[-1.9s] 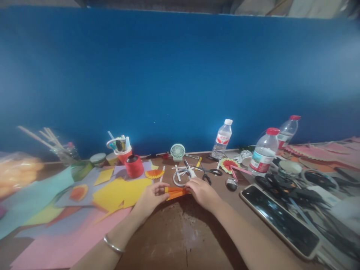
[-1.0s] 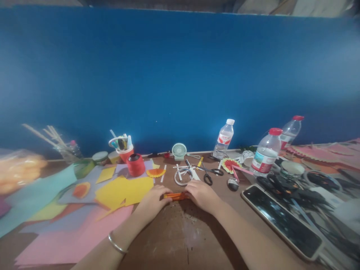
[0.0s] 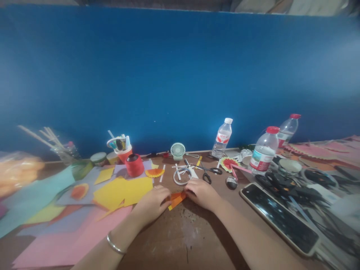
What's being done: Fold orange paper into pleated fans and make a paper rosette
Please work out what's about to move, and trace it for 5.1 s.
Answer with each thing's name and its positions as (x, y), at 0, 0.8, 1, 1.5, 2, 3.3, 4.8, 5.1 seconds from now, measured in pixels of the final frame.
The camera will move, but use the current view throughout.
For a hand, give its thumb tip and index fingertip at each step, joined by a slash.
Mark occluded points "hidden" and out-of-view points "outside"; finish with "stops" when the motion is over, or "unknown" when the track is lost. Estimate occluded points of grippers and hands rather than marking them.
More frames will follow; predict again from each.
left hand: (171, 201)/(171, 203) (170, 200)/(173, 203) (171, 200)/(173, 202) (175, 205)/(176, 205) (165, 198)/(173, 196) (168, 197)/(172, 198) (173, 200)/(173, 204) (171, 198)/(171, 203)
right hand: (187, 191)/(187, 195) (182, 199)/(183, 197) (178, 206)/(179, 198) (179, 202)/(178, 202) (179, 197)/(179, 198) (188, 194)/(186, 197) (184, 199)/(183, 200) (176, 200)/(178, 200)

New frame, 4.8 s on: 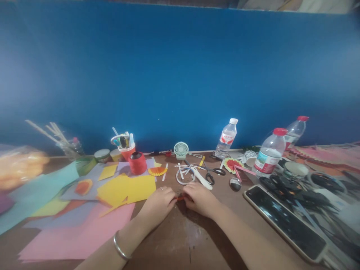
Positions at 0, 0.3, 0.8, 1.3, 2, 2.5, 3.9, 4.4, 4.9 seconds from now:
orange and yellow pleated paper: (180, 198) (179, 198) (181, 193) (181, 191) (179, 196) (178, 190) (171, 187) (169, 193) (173, 216)
left hand: (176, 198)/(176, 203) (174, 197)/(174, 201) (173, 194)/(171, 199) (171, 193)/(172, 195) (178, 200)/(176, 196) (173, 191)/(171, 194) (172, 188)/(172, 186) (170, 192)/(170, 194) (172, 218)/(177, 217)
right hand: (187, 198)/(186, 199) (179, 199)/(181, 199) (186, 193)/(185, 194) (191, 188)/(192, 192) (181, 194)/(186, 197) (186, 189)/(184, 189) (184, 191)/(183, 191) (190, 192)/(184, 186) (186, 209)/(168, 205)

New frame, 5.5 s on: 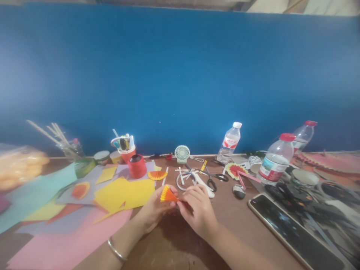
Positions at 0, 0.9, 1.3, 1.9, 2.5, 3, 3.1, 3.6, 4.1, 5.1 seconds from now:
orange and yellow pleated paper: (173, 197) (173, 197) (172, 193) (175, 194) (179, 192) (179, 192) (179, 192) (178, 191) (178, 192) (177, 197)
left hand: (176, 203)/(175, 194) (176, 201)/(178, 202) (171, 194)/(172, 195) (175, 198)/(175, 199) (177, 196)/(176, 195) (178, 198)/(180, 196) (179, 198)/(180, 196) (177, 197)/(179, 194) (178, 199)/(181, 196) (177, 202)/(179, 200)
right hand: (182, 201)/(180, 203) (180, 204)/(180, 205) (177, 197)/(180, 193) (178, 199)/(179, 197) (180, 197)/(179, 196) (179, 199)/(179, 198) (178, 200)/(178, 199) (179, 199)/(179, 196) (180, 200)/(182, 203) (179, 201)/(180, 201)

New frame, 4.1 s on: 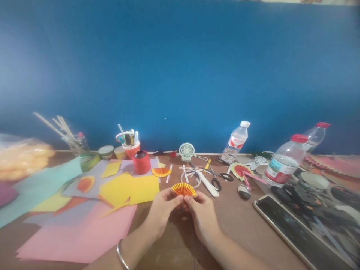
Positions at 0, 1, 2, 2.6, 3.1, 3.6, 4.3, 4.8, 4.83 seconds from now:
orange and yellow pleated paper: (183, 190) (183, 194) (183, 196) (184, 200) (185, 200) (183, 198) (184, 192) stops
left hand: (184, 197)/(186, 194) (183, 200)/(185, 197) (183, 200)/(184, 201) (177, 204)/(184, 200) (175, 205)/(179, 208) (179, 194)/(180, 201) (179, 197)/(177, 190) (179, 197)/(179, 199) (178, 196)/(179, 199)
right hand: (185, 198)/(187, 200) (185, 199)/(185, 198) (184, 201)/(182, 198) (179, 208)/(182, 193) (184, 203)/(184, 198) (187, 198)/(188, 193) (189, 194)/(191, 189) (187, 197)/(189, 192) (187, 197)/(189, 192)

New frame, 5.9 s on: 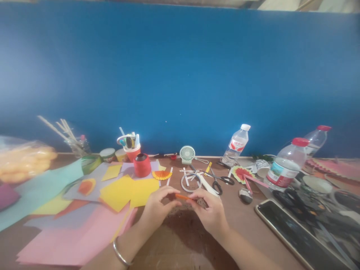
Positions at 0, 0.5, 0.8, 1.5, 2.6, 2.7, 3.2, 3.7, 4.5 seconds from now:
orange and yellow pleated paper: (184, 198) (184, 196) (184, 200) (187, 198) (187, 205) (185, 207) (178, 212) (183, 202) (183, 199)
left hand: (180, 202)/(179, 196) (180, 197)/(177, 191) (178, 197)/(179, 190) (182, 202)/(183, 199) (184, 205)/(186, 207) (185, 204)/(185, 209) (184, 202)/(184, 208) (184, 205)/(186, 199) (180, 205)/(184, 195)
right hand: (190, 200)/(190, 200) (188, 205)/(188, 196) (185, 206)/(188, 189) (187, 199)/(191, 185) (190, 206)/(192, 195) (190, 206)/(190, 199) (189, 208)/(184, 206) (192, 200)/(190, 192) (191, 198)/(191, 196)

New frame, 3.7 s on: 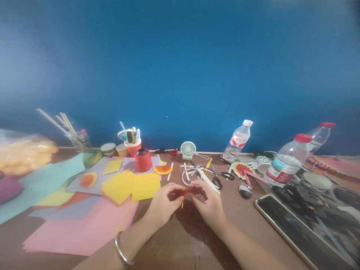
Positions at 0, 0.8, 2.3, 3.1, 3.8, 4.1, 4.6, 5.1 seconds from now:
orange and yellow pleated paper: (184, 196) (183, 193) (186, 198) (185, 195) (183, 192) (181, 192) (182, 188) (185, 188)
left hand: (184, 198)/(186, 192) (180, 199)/(185, 189) (182, 200)/(182, 201) (185, 212)/(183, 183) (176, 196)/(179, 187) (175, 196)/(183, 187) (179, 190)/(178, 186) (177, 192)/(177, 189)
right hand: (192, 194)/(190, 186) (192, 192)/(191, 190) (189, 199)/(189, 201) (191, 197)/(199, 204) (186, 206)/(186, 190) (185, 196)/(185, 198) (185, 193)/(184, 192) (188, 192)/(189, 188)

